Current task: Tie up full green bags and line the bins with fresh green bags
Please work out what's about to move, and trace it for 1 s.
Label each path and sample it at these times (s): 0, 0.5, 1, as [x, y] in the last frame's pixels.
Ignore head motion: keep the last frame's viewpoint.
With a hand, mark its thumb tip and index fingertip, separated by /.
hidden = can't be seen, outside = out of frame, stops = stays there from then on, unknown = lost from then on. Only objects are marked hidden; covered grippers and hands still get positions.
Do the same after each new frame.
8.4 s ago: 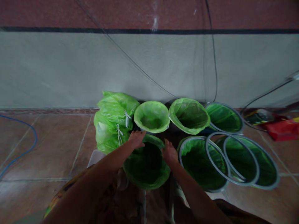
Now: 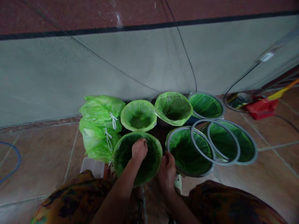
left hand: [145, 143]/[146, 143] [149, 138]/[150, 140] [127, 140]/[132, 131]
right hand: [165, 156]/[166, 152] [155, 147]/[154, 145] [158, 151]/[159, 144]

